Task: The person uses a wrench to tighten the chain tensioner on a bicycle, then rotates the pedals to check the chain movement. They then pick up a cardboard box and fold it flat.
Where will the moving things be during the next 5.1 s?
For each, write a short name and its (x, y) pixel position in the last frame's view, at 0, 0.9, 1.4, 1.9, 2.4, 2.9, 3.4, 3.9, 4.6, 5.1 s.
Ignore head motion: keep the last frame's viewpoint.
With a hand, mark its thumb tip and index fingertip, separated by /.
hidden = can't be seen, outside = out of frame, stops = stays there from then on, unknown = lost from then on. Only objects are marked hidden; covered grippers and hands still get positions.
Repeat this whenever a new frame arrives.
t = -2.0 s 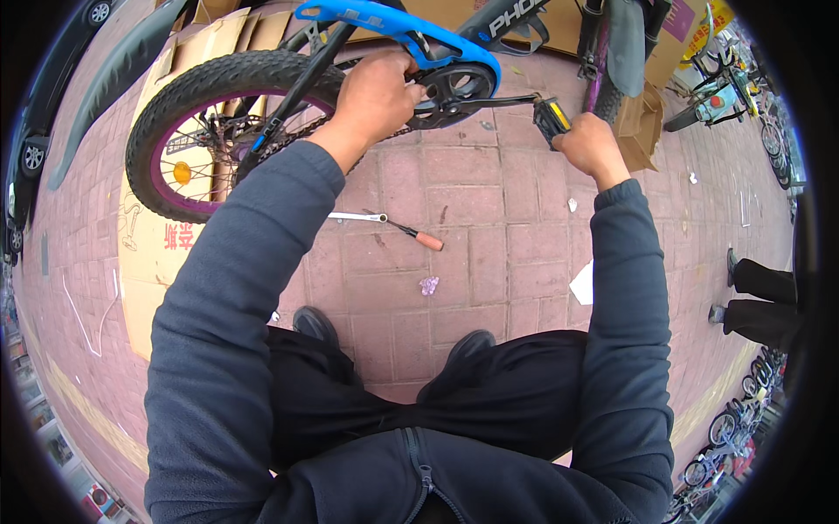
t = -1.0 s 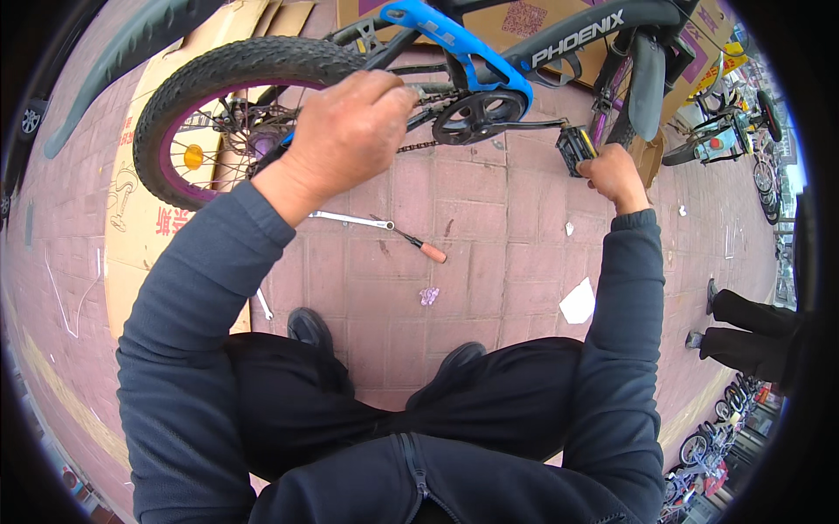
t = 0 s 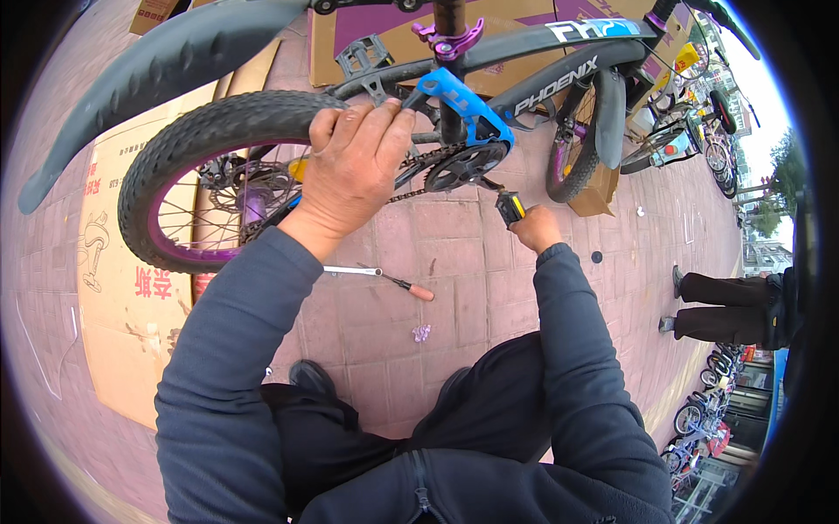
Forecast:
black bicycle pedal: (511, 208) (433, 234) (400, 241) (389, 225) (522, 142) (554, 172) (457, 225) (387, 226) (558, 169) (434, 234)
left hand: (393, 141)/(406, 113) (377, 128)/(392, 101) (379, 126)/(394, 100) (377, 124)/(393, 100) (380, 118)/(396, 96) stops
right hand: (512, 226)/(525, 223) (437, 262)/(451, 251) (401, 272)/(425, 271) (388, 247)/(412, 264) (561, 139)/(532, 158) (558, 177)/(563, 194) (456, 251)/(478, 247) (391, 248)/(412, 264) (572, 171)/(563, 180) (437, 258)/(454, 251)

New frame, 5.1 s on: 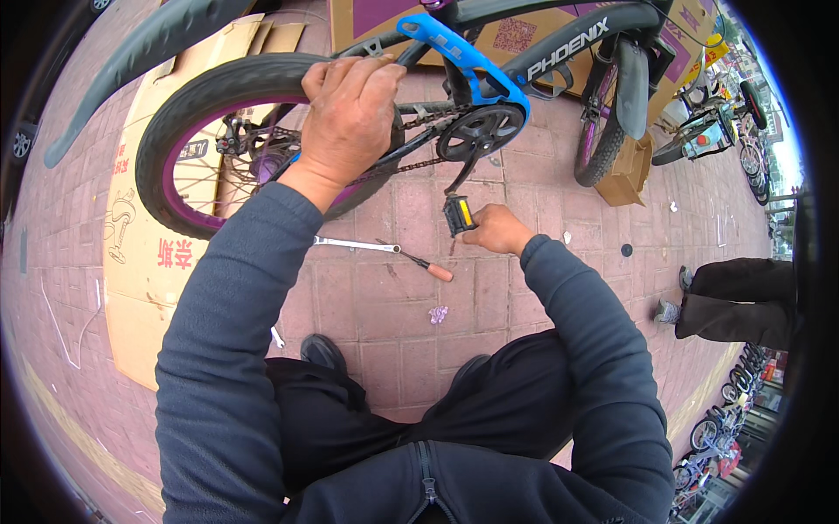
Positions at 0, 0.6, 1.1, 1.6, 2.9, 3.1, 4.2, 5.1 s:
black bicycle pedal: (459, 215) (475, 132) (583, 152) (453, 216) (406, 222) stops
blue chain guard: (469, 60) (469, 60) (469, 60) (469, 60) (469, 60) (469, 60) (416, 103) (412, 142)
right hand: (460, 239)/(479, 234) (501, 144)/(485, 161) (603, 158)/(592, 163) (457, 238)/(470, 246) (480, 247)/(469, 244) (480, 260)/(473, 257) (458, 121)/(456, 89) (382, 267)/(373, 255)

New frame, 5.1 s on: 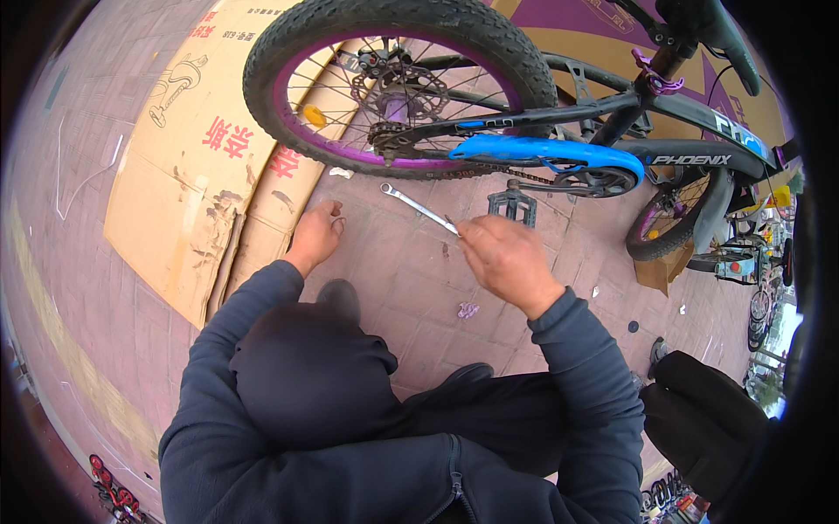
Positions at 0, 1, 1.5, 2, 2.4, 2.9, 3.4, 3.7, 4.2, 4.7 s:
orange-handled screwdriver: (476, 258) (476, 258) (476, 258) (447, 279) (415, 271) (416, 269) (419, 269) (423, 271) (417, 274) (454, 253)
left hand: (341, 220)/(338, 205) (357, 237)/(363, 235) (373, 260)/(378, 256) (371, 215)/(373, 212) (375, 194)/(380, 190) (377, 196)/(384, 188) (376, 196)/(383, 188) (381, 200)/(386, 190) (411, 182)/(414, 181) (448, 167)/(454, 160)
right hand: (468, 247)/(466, 233) (416, 223)/(418, 224) (408, 249)/(410, 247) (445, 288)/(448, 284) (417, 284)/(423, 274) (417, 286)/(425, 276) (422, 287)/(429, 277) (425, 287)/(432, 275) (407, 290)/(414, 286) (446, 266)/(451, 263)

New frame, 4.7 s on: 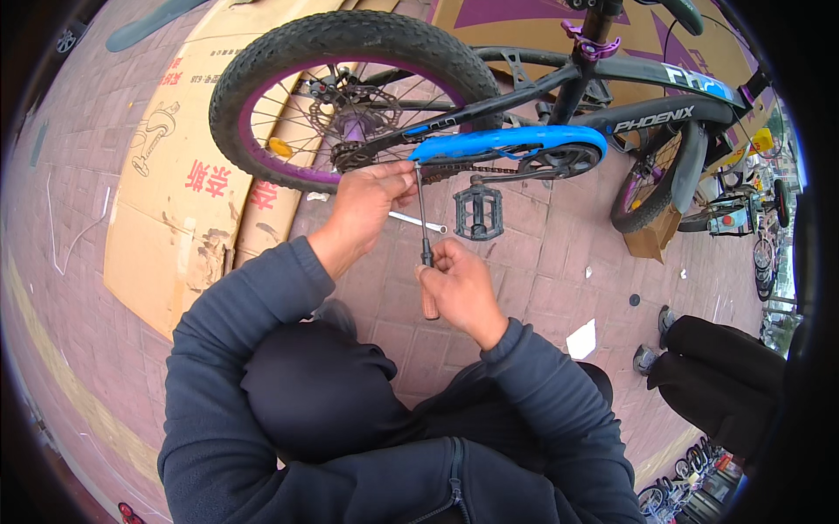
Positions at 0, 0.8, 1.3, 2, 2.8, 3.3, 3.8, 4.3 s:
left hand: (409, 175)/(415, 167) (411, 166)/(415, 154) (412, 160)/(418, 153) (408, 157)/(409, 152) (415, 164)/(411, 156) (425, 180)/(437, 193) (426, 184)/(433, 194) (426, 182)/(425, 196)
right hand: (423, 269)/(427, 265) (407, 258)/(410, 256) (418, 254)/(416, 252) (426, 257)/(421, 253) (426, 257)/(422, 255) (435, 253)/(414, 252) (419, 259)/(425, 266) (432, 251)/(424, 259)

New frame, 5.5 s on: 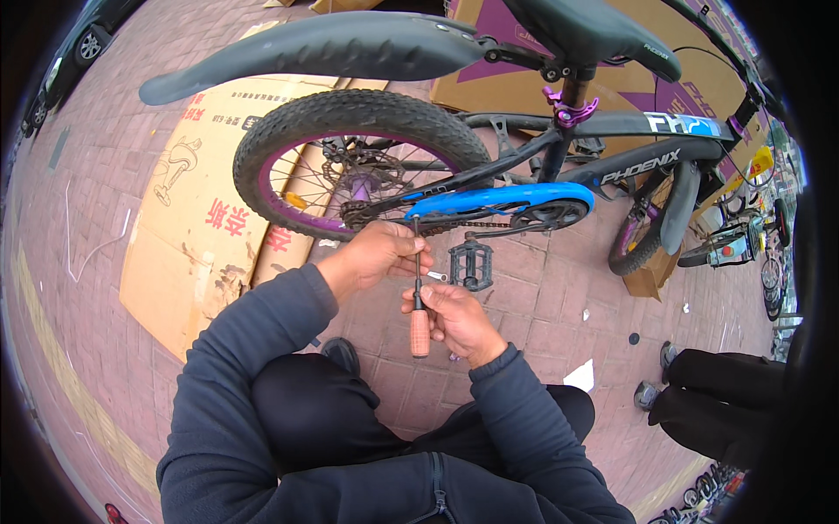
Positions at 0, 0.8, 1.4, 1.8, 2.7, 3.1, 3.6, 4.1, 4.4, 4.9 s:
orange-handled screwdriver: (418, 299) (406, 294) (407, 292) (414, 291) (418, 293) (424, 291) (423, 289) (424, 290) (434, 279) (426, 292)
left hand: (425, 237)/(425, 249) (422, 242)/(412, 247) (421, 239)/(423, 248) (423, 242)/(418, 251) (399, 205)/(401, 192) (398, 203)/(398, 195) (399, 203)/(399, 196) (419, 234)/(420, 247) (425, 239)/(423, 244) (394, 205)/(399, 196)
right hand: (421, 287)/(412, 300) (408, 293)/(407, 298) (406, 291)/(406, 299) (409, 290)/(411, 296) (416, 268)/(404, 275) (426, 260)/(405, 263) (421, 252)/(404, 249) (419, 255)/(415, 258) (418, 278)/(426, 267) (420, 265)/(406, 265)

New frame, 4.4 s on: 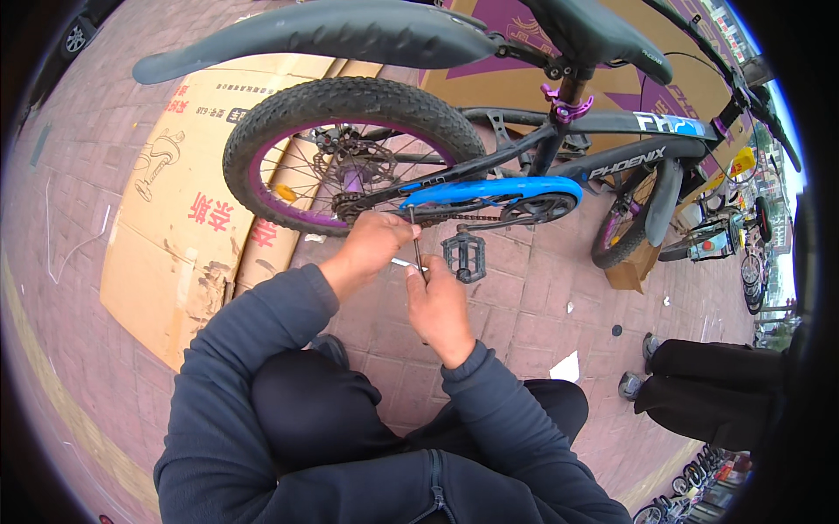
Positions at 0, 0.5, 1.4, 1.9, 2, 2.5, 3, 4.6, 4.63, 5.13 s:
black bicycle pedal: (464, 258) (464, 258) (461, 256) (456, 255) (456, 255) (456, 255) (455, 253) (477, 260) (483, 260) (589, 240)
orange-handled screwdriver: (422, 272) (414, 286) (362, 261) stops
left hand: (417, 232)/(415, 237) (389, 196)/(394, 187) (400, 184)/(389, 178) (443, 202)/(443, 185) (441, 199)/(441, 183) (443, 201)/(439, 185) (418, 188)/(404, 176) (419, 167)/(406, 158) stops
right hand: (412, 270)/(418, 260) (413, 258)/(398, 258) (463, 263)/(457, 269) (479, 226)/(479, 225) (487, 212)/(479, 206) (489, 201)/(479, 209) (448, 266)/(456, 277) (477, 276)/(482, 279) (485, 276)/(490, 278) (599, 242)/(593, 252)

